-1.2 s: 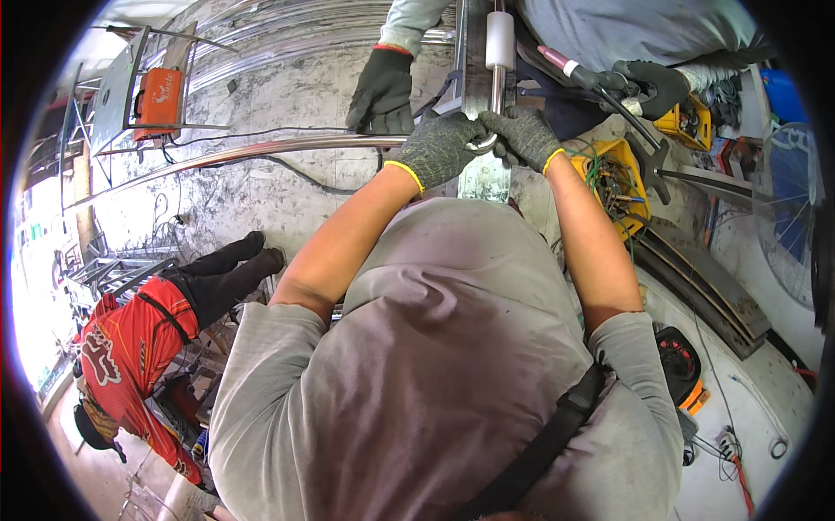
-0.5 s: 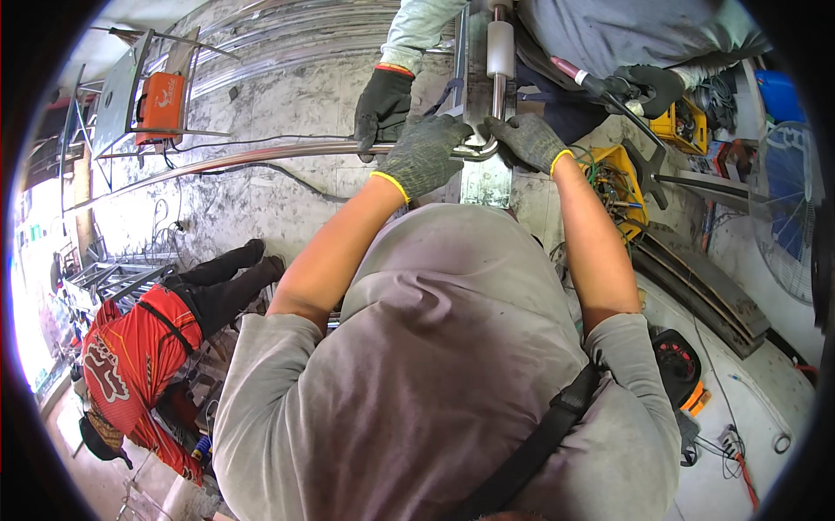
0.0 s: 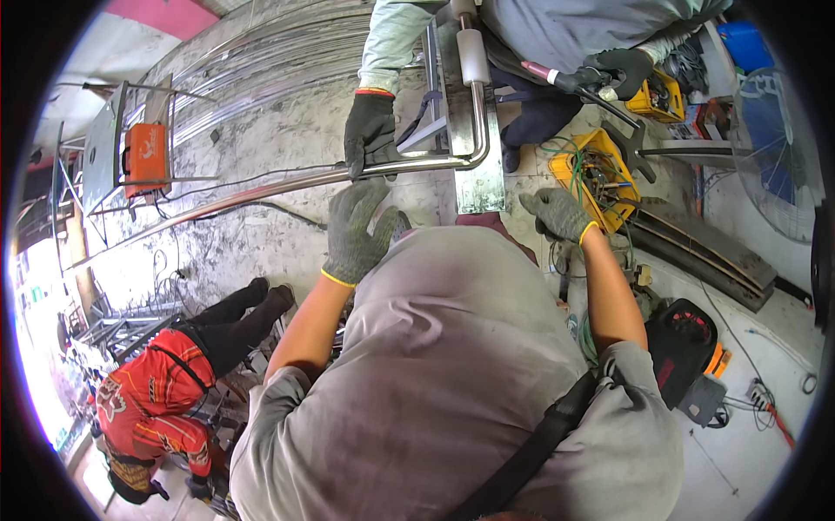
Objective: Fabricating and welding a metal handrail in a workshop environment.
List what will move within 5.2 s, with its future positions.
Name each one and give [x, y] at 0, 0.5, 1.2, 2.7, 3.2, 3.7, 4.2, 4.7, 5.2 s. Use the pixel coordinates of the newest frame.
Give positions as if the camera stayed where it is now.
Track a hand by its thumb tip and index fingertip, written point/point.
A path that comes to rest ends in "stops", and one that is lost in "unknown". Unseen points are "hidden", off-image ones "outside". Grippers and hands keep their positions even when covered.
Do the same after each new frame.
left hand: [392, 211]/[385, 188] [351, 250]/[339, 232] [349, 338]/[344, 336] [202, 253]/[200, 264] [249, 285]/[251, 286] [207, 279]/[213, 280] [213, 308]/[220, 308] [193, 317]/[204, 325] [158, 328]/[167, 329]
right hand: [519, 196]/[535, 216] [496, 228]/[513, 220] [423, 287]/[419, 259] [200, 268]/[207, 248] [204, 197]/[211, 180] [203, 202]/[216, 194] [172, 204]/[184, 195] [127, 219]/[132, 208] [94, 264]/[96, 254]

